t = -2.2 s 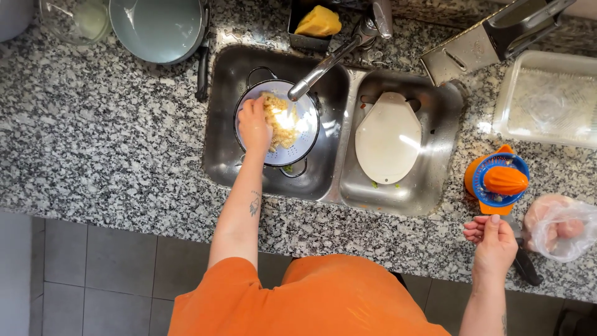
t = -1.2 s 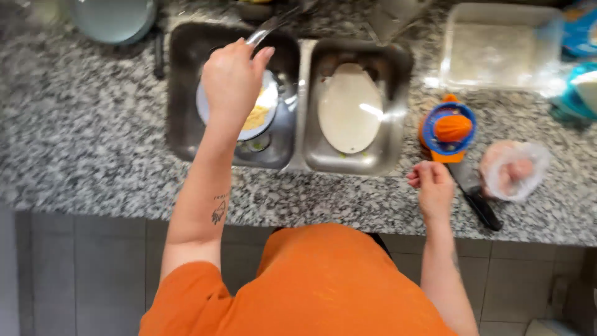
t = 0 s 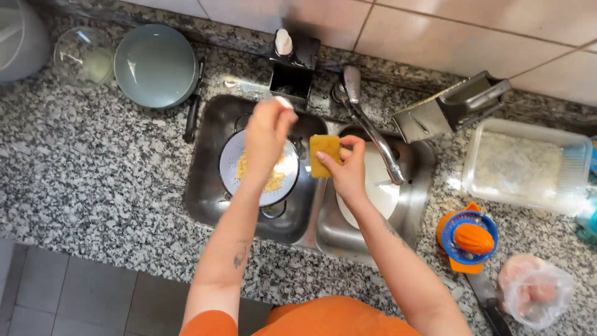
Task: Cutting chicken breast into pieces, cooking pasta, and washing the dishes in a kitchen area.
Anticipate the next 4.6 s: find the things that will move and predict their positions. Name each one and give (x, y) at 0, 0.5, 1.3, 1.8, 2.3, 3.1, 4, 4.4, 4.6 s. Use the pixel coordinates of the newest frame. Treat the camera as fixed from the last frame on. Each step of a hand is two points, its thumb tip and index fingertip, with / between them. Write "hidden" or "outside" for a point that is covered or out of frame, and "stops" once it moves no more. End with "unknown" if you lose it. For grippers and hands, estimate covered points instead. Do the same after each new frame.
yellow sponge: (325, 155) (287, 70) (340, 142) (368, 179) (364, 197) (359, 226) (346, 211) (359, 198) (365, 211)
white oval cutting board: (373, 189) (373, 189) (362, 186) (370, 198) (362, 195) (372, 236) (359, 258) (360, 256) (356, 243)
left hand: (296, 117)/(291, 111) (276, 52)/(285, 35) (351, 197)/(335, 197) (370, 221)/(360, 188) (361, 226)/(350, 189) (370, 268)/(360, 223) (353, 279)/(345, 231) (349, 278)/(345, 240) (348, 268)/(339, 229)
right hand: (320, 151)/(341, 142) (292, 58)/(299, 66) (376, 177)/(377, 179) (373, 189)/(371, 180) (364, 194)/(362, 196) (368, 234)/(371, 231) (351, 212)/(353, 209) (365, 221)/(364, 218) (367, 232)/(365, 228)

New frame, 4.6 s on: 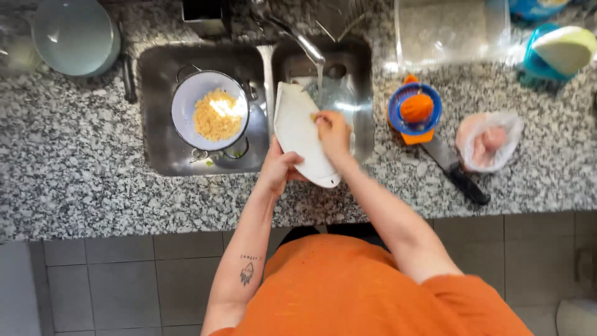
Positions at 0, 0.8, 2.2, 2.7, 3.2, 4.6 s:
yellow sponge: (315, 118) hidden (294, 96) stops
white oval cutting board: (302, 135) (306, 128) (320, 111) (313, 102) (304, 95) (317, 89)
left hand: (301, 160)/(287, 132) (304, 158)/(292, 133) (295, 102)/(293, 100) (252, 1)/outside outside (288, 87)/(288, 84)
right hand: (314, 127)/(311, 124) (318, 129)/(317, 127) (342, 111)/(350, 103) (319, 80)/(321, 77) (320, 64)/(316, 62) (316, 61)/(332, 60)

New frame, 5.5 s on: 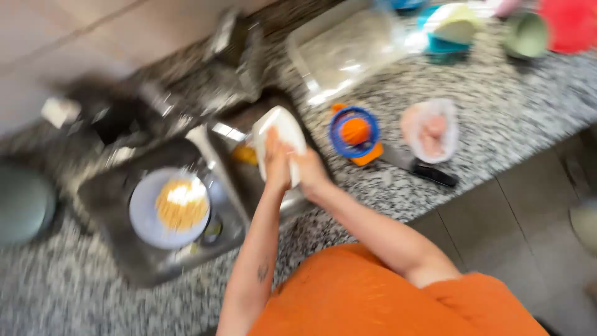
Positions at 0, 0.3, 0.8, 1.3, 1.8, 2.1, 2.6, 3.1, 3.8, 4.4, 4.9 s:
yellow sponge: (245, 154) (245, 154) (245, 154) (245, 154) (245, 154) (245, 154) (245, 154) (245, 154) (251, 166) (258, 172) (256, 155)
white oval cutting board: (281, 145) (277, 167) (242, 162) (246, 156) (260, 173) (255, 197) (136, 62) (142, 70) (152, 81) stops
large black-handled kitchen knife: (417, 167) (417, 167) (417, 167) (417, 167) (417, 167) (417, 167) hidden hidden (407, 172) (295, 167) (239, 149)
left hand: (260, 150)/(259, 143) (227, 145)/(225, 145) (221, 164)/(230, 164) (223, 165)/(238, 166) (236, 181)/(253, 183) (201, 218)/(224, 205) (154, 245)/(170, 228) (159, 141)/(130, 125) (235, 160)/(234, 160) (254, 179)/(250, 170) (255, 152)/(262, 156)
right hand: (281, 151)/(284, 150) (292, 161)/(300, 151) (229, 147)/(237, 139) (286, 105)/(299, 98) (254, 172)/(255, 152) (279, 227)/(258, 208) (151, 54)/(151, 55) unknown

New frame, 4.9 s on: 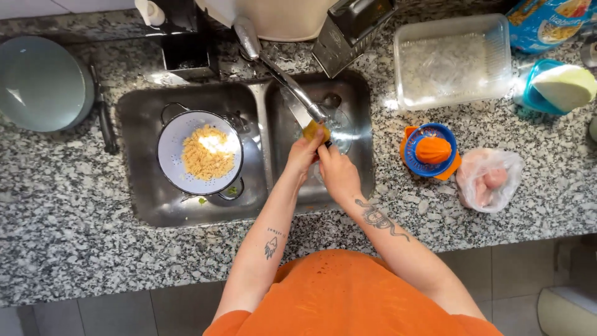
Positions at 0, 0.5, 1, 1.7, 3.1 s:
yellow sponge: (316, 132) (303, 116) hidden hidden (329, 126)
large black-handled kitchen knife: (306, 119) (339, 156) (340, 168) (282, 114) (474, 58)
left hand: (322, 130)/(320, 135) (318, 107)/(318, 117) (303, 121)/(305, 119) (236, 111)/(241, 111) (316, 156)/(312, 154)
right hand: (322, 160)/(322, 148) (350, 192)/(351, 178) (351, 181)/(343, 178) (311, 133)/(319, 122) (470, 154)/(471, 138)

